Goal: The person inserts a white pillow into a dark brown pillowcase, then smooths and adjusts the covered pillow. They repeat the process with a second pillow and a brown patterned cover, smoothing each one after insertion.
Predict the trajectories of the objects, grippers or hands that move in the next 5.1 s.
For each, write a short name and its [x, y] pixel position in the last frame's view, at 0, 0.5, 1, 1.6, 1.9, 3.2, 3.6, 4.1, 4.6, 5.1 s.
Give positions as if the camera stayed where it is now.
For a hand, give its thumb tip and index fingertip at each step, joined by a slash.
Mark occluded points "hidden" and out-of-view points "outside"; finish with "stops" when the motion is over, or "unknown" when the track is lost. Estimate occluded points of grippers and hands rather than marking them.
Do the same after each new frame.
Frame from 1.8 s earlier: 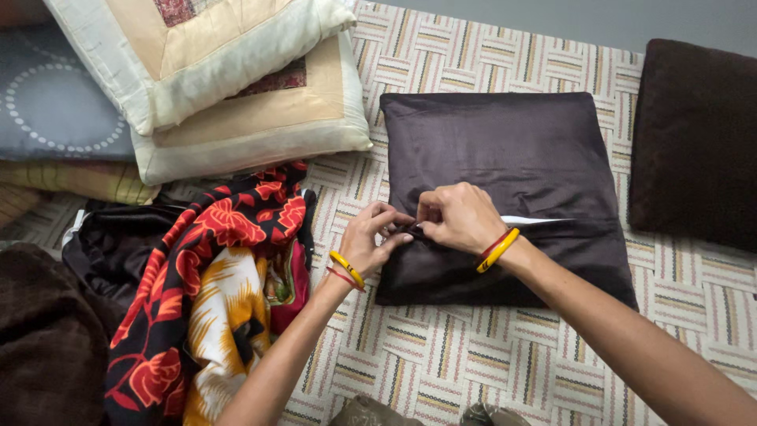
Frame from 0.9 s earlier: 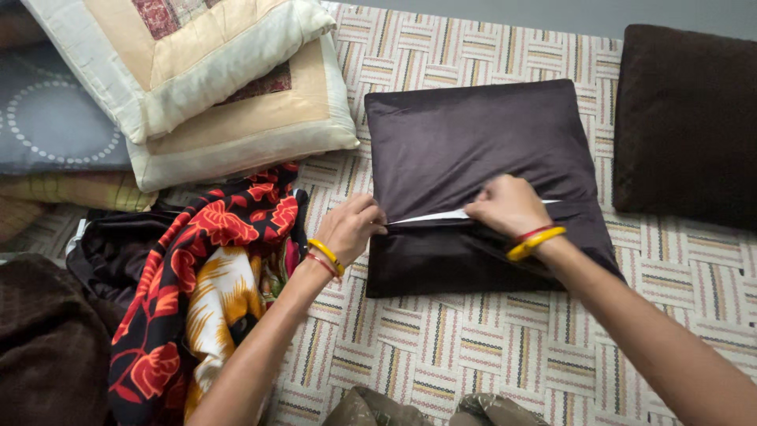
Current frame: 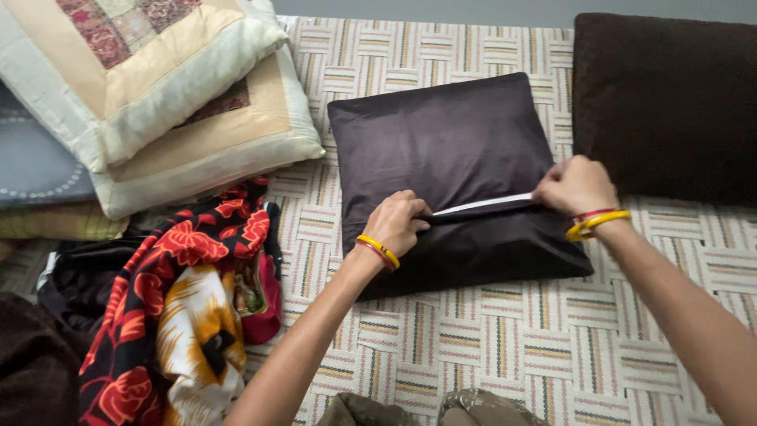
left hand: [424, 224]/[427, 215] [427, 225]/[420, 215] [424, 213]/[415, 210] [422, 205]/[410, 206] [424, 203]/[408, 205] [406, 150]/[382, 119] [458, 146]/[442, 109] [400, 123]/[367, 97] [389, 118]/[372, 99] [361, 170]/[343, 154]
right hand: [535, 194]/[540, 190] [507, 202]/[513, 206] [522, 212]/[515, 200] [513, 205]/[516, 196] [525, 196]/[528, 190] [490, 130]/[498, 100] [452, 159]/[442, 122] [482, 108]/[493, 75] [487, 97]/[489, 80] [564, 135]/[550, 139]

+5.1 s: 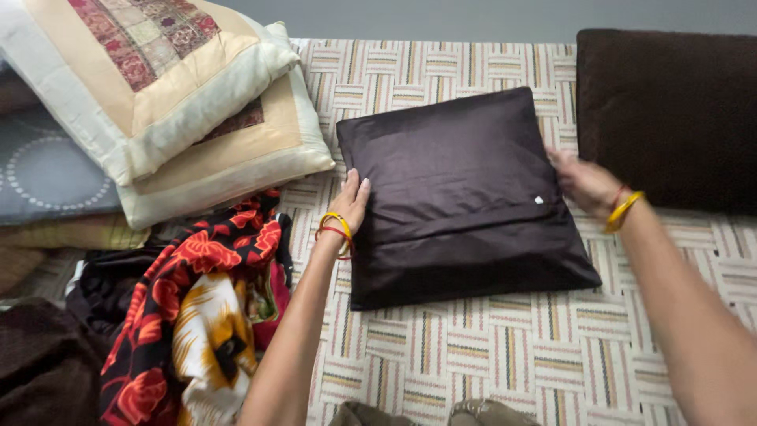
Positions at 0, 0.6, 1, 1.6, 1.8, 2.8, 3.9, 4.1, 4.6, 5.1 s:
left hand: [368, 181]/[351, 167] [423, 203]/[406, 165] [422, 205]/[405, 168] [421, 206]/[404, 168] [420, 205]/[405, 168] [397, 241]/[390, 209] [381, 175]/[357, 151] [366, 183]/[343, 164] [427, 138]/[410, 115] [364, 150]/[344, 158]
right hand: [565, 146]/[552, 150] [555, 171]/[554, 156] [533, 201]/[534, 189] [513, 190]/[531, 166] [470, 253]/[473, 209] [527, 218]/[528, 186] [524, 145]/[532, 126] [542, 146]/[549, 139] [467, 124]/[466, 102] [547, 129]/[541, 131]

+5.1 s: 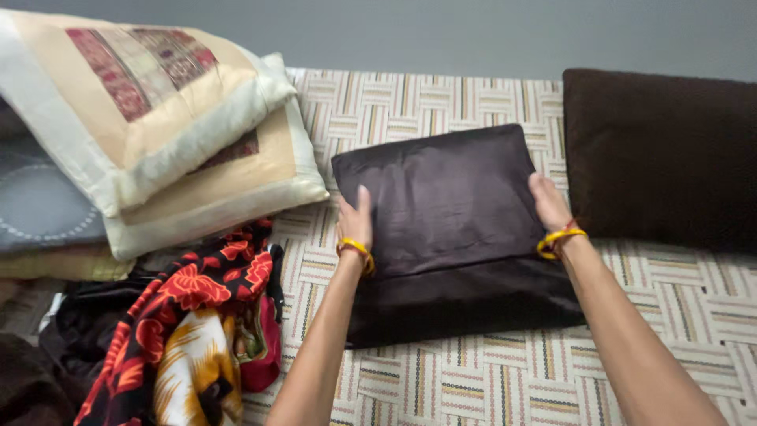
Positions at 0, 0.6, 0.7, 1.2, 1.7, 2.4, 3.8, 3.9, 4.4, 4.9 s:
dark brown square cushion with satin back: [450, 232] [462, 205] [455, 221] [446, 216] [458, 229] [448, 223] [447, 223] [450, 224] [449, 219] [452, 225]
left hand: [361, 189]/[341, 195] [314, 148]/[334, 175] [326, 159]/[349, 183] [457, 183]/[442, 154] [408, 142]/[383, 137] [358, 237]/[339, 213] [424, 237]/[419, 205] stops
right hand: [538, 173]/[532, 173] [666, 134]/[594, 140] [637, 151]/[574, 156] [455, 181]/[454, 152] [503, 144]/[511, 132] [548, 237]/[555, 215] [559, 237]/[564, 219] [556, 241]/[571, 226] [512, 200]/[516, 181] [448, 264]/[452, 229]

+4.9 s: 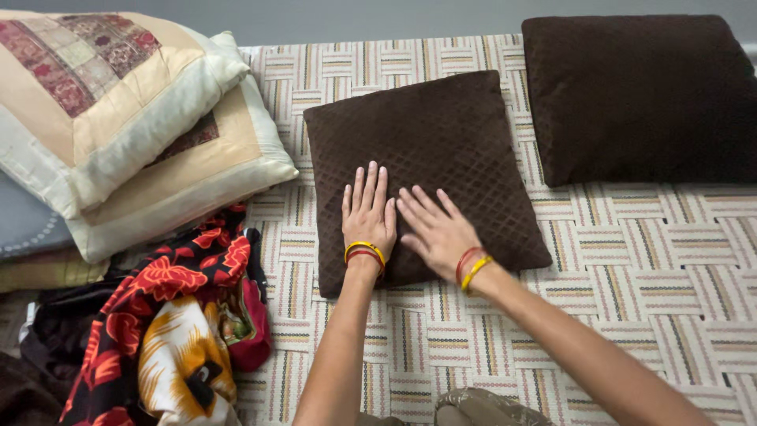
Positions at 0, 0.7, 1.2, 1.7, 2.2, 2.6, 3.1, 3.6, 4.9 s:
left hand: [391, 199]/[382, 166] [391, 199]/[380, 166] [391, 201]/[381, 167] [390, 200]/[375, 168] [328, 221]/[315, 197] [330, 222]/[317, 197] [332, 225]/[320, 202] [274, 223]/[305, 202] [315, 133]/[321, 118]
right hand: [419, 220]/[420, 186] [474, 148]/[471, 131] [476, 118]/[494, 101] [431, 126]/[454, 93] [404, 107]/[409, 87] [349, 122]/[361, 113] [321, 136]/[316, 116] [328, 267]/[324, 240] [523, 93]/[504, 92]

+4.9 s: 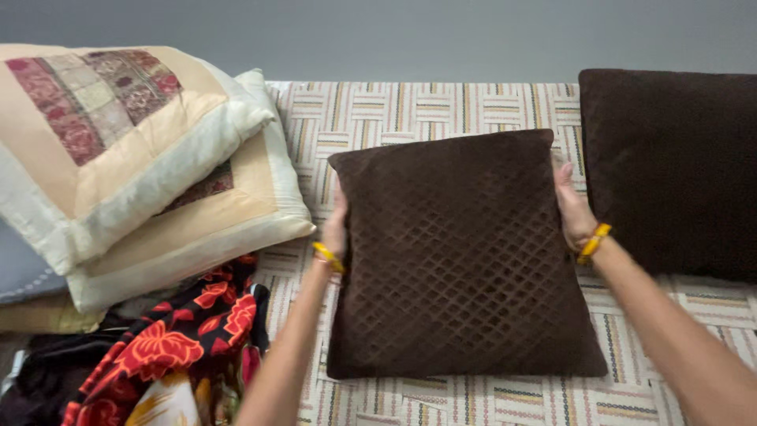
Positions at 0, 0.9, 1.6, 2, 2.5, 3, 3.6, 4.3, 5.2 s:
left hand: [337, 188]/[346, 168] [330, 235]/[331, 208] [355, 275]/[347, 251] [350, 171]/[356, 151] [330, 204]/[330, 185] [327, 215]/[333, 196] [369, 190]/[355, 162] [386, 198]/[367, 172] [431, 175]/[416, 155]
right hand: [579, 164]/[553, 154] [584, 220]/[574, 195] [579, 278]/[567, 245] [565, 309]/[551, 271] [647, 235]/[613, 207] [562, 192]/[563, 174] [504, 171]/[519, 137] [486, 182]/[488, 156] [435, 179]/[433, 154]

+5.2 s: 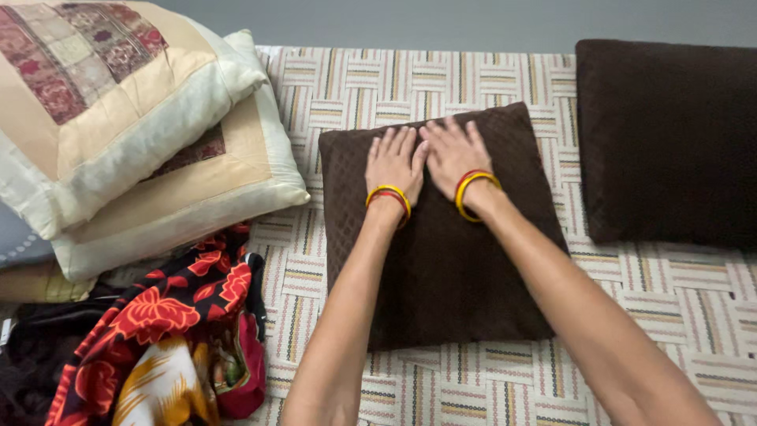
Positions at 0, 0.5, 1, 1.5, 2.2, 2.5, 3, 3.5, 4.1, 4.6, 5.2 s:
dark brown square cushion with satin back: [444, 227] [442, 230] [448, 239] [446, 239] [447, 238] [446, 233] [449, 242] [446, 244] [445, 236] stops
left hand: [425, 145]/[410, 126] [358, 171]/[335, 153] [408, 258]/[382, 222] [395, 285]/[379, 247] [455, 227]/[434, 187] [410, 217]/[391, 184] [401, 270]/[367, 235] [429, 310]/[415, 268] [447, 215]/[429, 177] [356, 239]/[336, 209] [422, 211]/[404, 176]
right hand: [429, 150]/[427, 125] [524, 166]/[537, 151] [497, 249]/[523, 211] [509, 283]/[514, 245] [451, 230]/[452, 191] [495, 204]/[508, 170] [528, 253]/[552, 223] [522, 296]/[527, 255] [445, 231]/[443, 194] [528, 209]/[541, 182] [438, 182]/[432, 152]

